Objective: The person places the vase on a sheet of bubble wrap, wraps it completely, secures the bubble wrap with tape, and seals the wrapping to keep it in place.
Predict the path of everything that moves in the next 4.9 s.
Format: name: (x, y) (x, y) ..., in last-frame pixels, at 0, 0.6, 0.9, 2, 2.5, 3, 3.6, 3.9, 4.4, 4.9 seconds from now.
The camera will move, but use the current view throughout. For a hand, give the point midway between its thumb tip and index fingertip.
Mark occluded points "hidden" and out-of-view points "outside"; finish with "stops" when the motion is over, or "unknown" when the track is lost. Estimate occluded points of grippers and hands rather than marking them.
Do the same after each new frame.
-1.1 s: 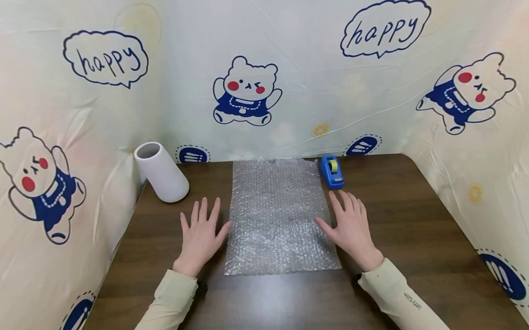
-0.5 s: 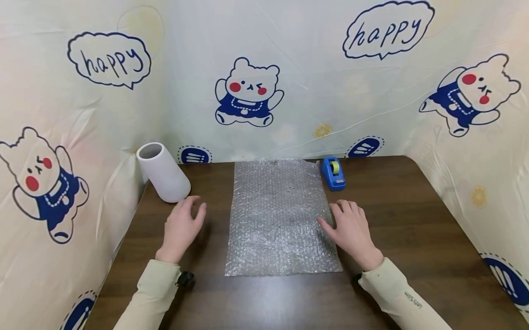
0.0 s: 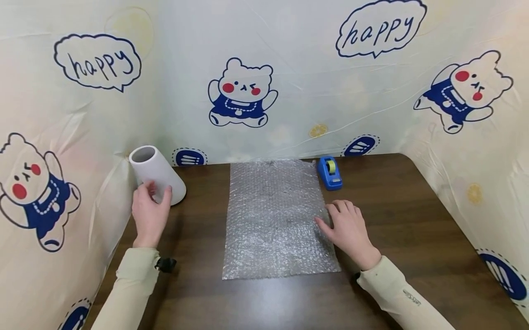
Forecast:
white ceramic vase: (158, 175) (158, 176) (158, 177) (158, 177) (160, 179) (167, 179) (185, 183) (196, 185) (216, 189) (237, 192)
left hand: (153, 186) (143, 173) (144, 173) (145, 171) (148, 172) (154, 174) (173, 178) (183, 182) (204, 184) (226, 186)

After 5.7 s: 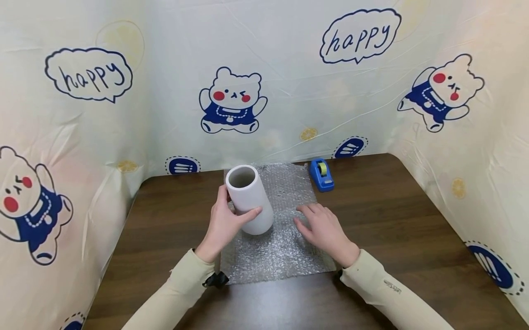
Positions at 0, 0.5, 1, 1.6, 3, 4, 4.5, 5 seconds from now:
white ceramic vase: (250, 201) (262, 206) (271, 211) (275, 214) (280, 220) (276, 233) (275, 240) (276, 244)
left hand: (241, 196) (253, 201) (261, 206) (266, 207) (247, 203) (255, 232) (252, 241) (254, 244)
right hand: (288, 216) (285, 221) (276, 226) (276, 226) (289, 231) (289, 237) (287, 242) (288, 244)

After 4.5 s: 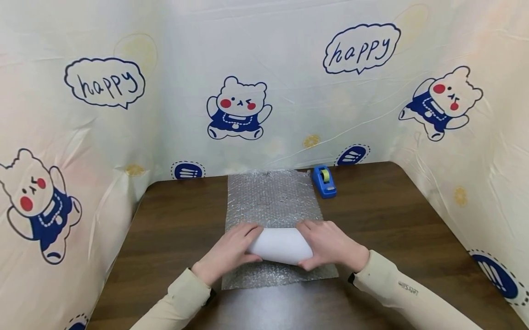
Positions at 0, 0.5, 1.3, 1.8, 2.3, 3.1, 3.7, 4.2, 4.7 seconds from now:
left hand: (255, 245) (257, 248) (257, 257) (250, 283) (250, 280) (252, 274) (253, 266) (254, 261) (255, 260)
right hand: (290, 247) (291, 249) (289, 248) (290, 247) (289, 247) (289, 248) (286, 244) (278, 249) (273, 254)

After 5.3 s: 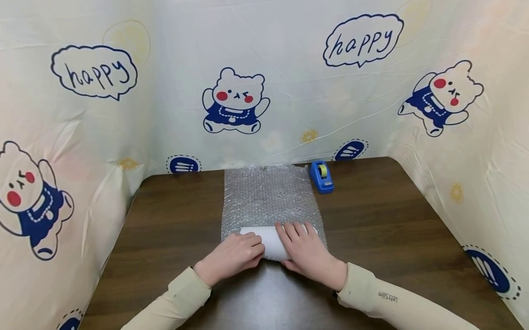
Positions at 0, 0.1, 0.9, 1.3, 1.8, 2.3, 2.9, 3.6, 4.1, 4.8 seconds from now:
left hand: (252, 256) (252, 256) (262, 254) (262, 246) (264, 240) (264, 243) (265, 247) (266, 243) stops

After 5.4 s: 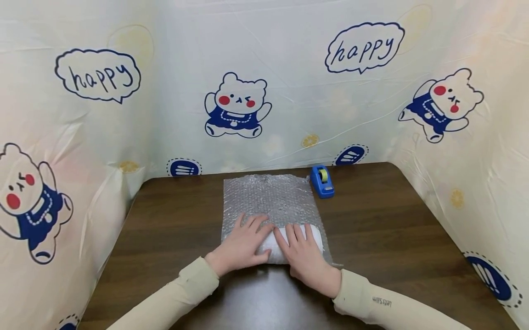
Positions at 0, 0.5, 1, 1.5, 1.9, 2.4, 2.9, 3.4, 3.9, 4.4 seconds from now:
right hand: (275, 248) (275, 246) (275, 245) (273, 243) (273, 242) (273, 241) (275, 241) (272, 252) (270, 235) (272, 242)

